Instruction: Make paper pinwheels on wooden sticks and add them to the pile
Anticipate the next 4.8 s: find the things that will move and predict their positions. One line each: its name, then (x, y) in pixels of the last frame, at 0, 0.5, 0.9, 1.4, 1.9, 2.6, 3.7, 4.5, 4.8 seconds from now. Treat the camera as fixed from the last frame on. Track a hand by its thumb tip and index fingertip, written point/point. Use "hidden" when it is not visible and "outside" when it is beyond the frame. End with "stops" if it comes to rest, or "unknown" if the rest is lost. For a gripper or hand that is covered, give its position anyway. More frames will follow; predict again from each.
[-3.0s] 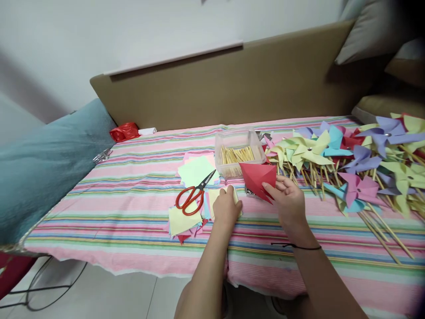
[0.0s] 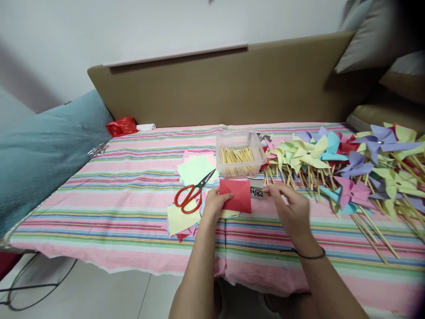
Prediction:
red paper square for a pinwheel: (236, 195) (234, 196) (238, 191) (243, 189) (244, 190) (246, 191) stops
left hand: (237, 195)/(233, 189) (237, 194)/(233, 188) (239, 187)/(237, 184) (244, 186)/(245, 186) (247, 185)/(247, 184) (250, 190)/(246, 184) (248, 190)/(243, 184) (247, 190)/(240, 181) (244, 186)/(239, 182)
right hand: (269, 187)/(266, 187) (246, 194)/(249, 198) (251, 189)/(253, 190) (258, 186)/(252, 184) (257, 190)/(247, 186) (255, 186)/(260, 181) (250, 189)/(257, 178) (249, 190)/(256, 180) (248, 191)/(256, 182)

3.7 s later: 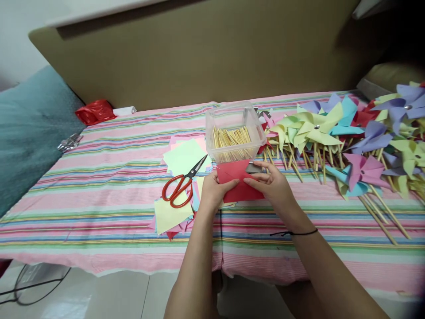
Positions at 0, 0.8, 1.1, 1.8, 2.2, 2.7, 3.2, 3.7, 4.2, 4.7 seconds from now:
left hand: (243, 179)/(238, 172) (242, 179)/(233, 169) (238, 175)/(232, 169) (230, 167)/(234, 173) (237, 177)/(233, 177) (238, 176)/(230, 178) (240, 178)/(230, 174) (239, 175)/(229, 175) (240, 176)/(227, 174) (240, 175)/(228, 170)
right hand: (246, 177)/(253, 163) (244, 179)/(252, 165) (244, 180)/(252, 167) (243, 181)/(253, 169) (243, 182)/(252, 169) (239, 182)/(248, 170) (240, 180)/(249, 170) (239, 180)/(249, 170) (239, 179)/(249, 169) (241, 179)/(253, 169)

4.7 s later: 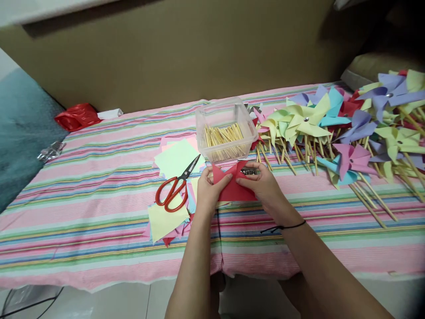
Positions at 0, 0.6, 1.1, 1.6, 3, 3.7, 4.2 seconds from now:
red paper square for a pinwheel: (234, 182) (234, 184) (237, 204) (234, 188) (233, 178) stops
left hand: (234, 174)/(222, 170) (234, 181)/(219, 170) (237, 198)/(226, 178) (233, 185)/(215, 171) (231, 174)/(210, 168) (234, 174)/(213, 166) (237, 175)/(214, 165)
right hand: (235, 178)/(246, 167) (235, 180)/(246, 167) (237, 199)/(239, 179) (246, 173)/(248, 163) (244, 173)/(237, 172) (239, 173)/(241, 171) (241, 173)/(253, 161)

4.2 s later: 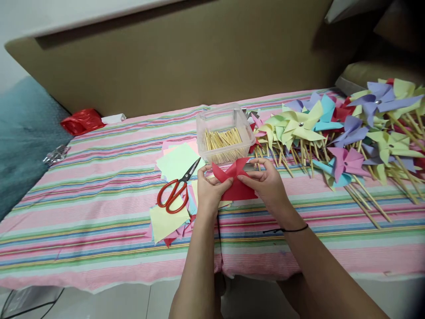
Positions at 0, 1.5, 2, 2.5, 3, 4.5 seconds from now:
red paper square for a pinwheel: (235, 179) (237, 182) (235, 181) (239, 195) (224, 175) (233, 177)
left hand: (236, 177)/(214, 168) (239, 180)/(218, 169) (236, 180)/(216, 170) (238, 194)/(223, 175) (223, 175)/(205, 170) (232, 176)/(211, 171)
right hand: (239, 175)/(251, 164) (238, 179)/(251, 165) (238, 178)/(250, 162) (238, 193)/(242, 170) (250, 163)/(252, 162) (237, 176)/(250, 164)

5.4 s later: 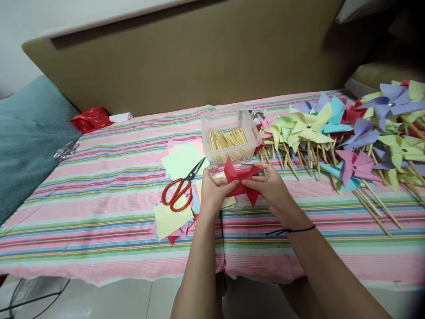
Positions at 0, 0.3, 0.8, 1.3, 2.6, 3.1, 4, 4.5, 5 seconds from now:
red paper square for a pinwheel: (240, 180) (241, 180) (236, 183) (225, 181) (227, 184) (228, 184) (229, 181) stops
left hand: (240, 180)/(220, 169) (240, 176)/(223, 167) (238, 182)/(220, 173) (226, 180)/(208, 176) (228, 183)/(211, 178) (229, 182)/(212, 178) (230, 181)/(212, 175) (234, 179)/(213, 171) (236, 179)/(214, 170)
right hand: (241, 180)/(253, 165) (243, 179)/(255, 165) (239, 181)/(251, 166) (253, 173)/(250, 175) (257, 187)/(255, 190) (254, 194)/(252, 198) (239, 181)/(238, 182) (234, 180)/(235, 181) (234, 179)/(235, 181)

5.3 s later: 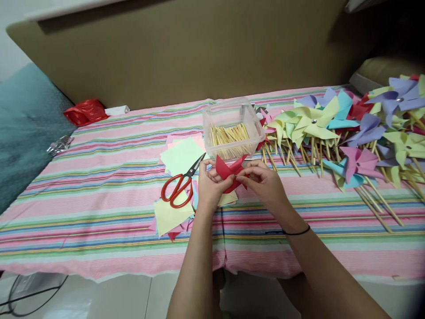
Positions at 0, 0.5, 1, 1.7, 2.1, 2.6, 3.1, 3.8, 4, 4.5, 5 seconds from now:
red paper square for a pinwheel: (231, 174) (231, 173) (232, 173) (233, 174) (235, 174) (234, 177) (235, 178) (236, 177) (238, 177) (236, 176) (218, 173)
left hand: (238, 175)/(216, 166) (238, 176)/(216, 166) (238, 176)/(217, 167) (239, 177)/(218, 167) (238, 176)/(217, 167) (238, 179)/(234, 173) (237, 181)/(235, 176) (238, 178)/(236, 174) (240, 178)/(238, 174) (239, 177)/(236, 173) (221, 172)/(217, 173)
right hand: (236, 176)/(238, 177) (239, 175)/(239, 177) (240, 174)/(239, 177) (238, 175)/(243, 176) (239, 175)/(258, 167) (238, 178)/(257, 166) (238, 177)/(256, 154) (241, 176)/(258, 149) (241, 175)/(258, 152) (247, 171)/(253, 161) (242, 198)/(245, 191)

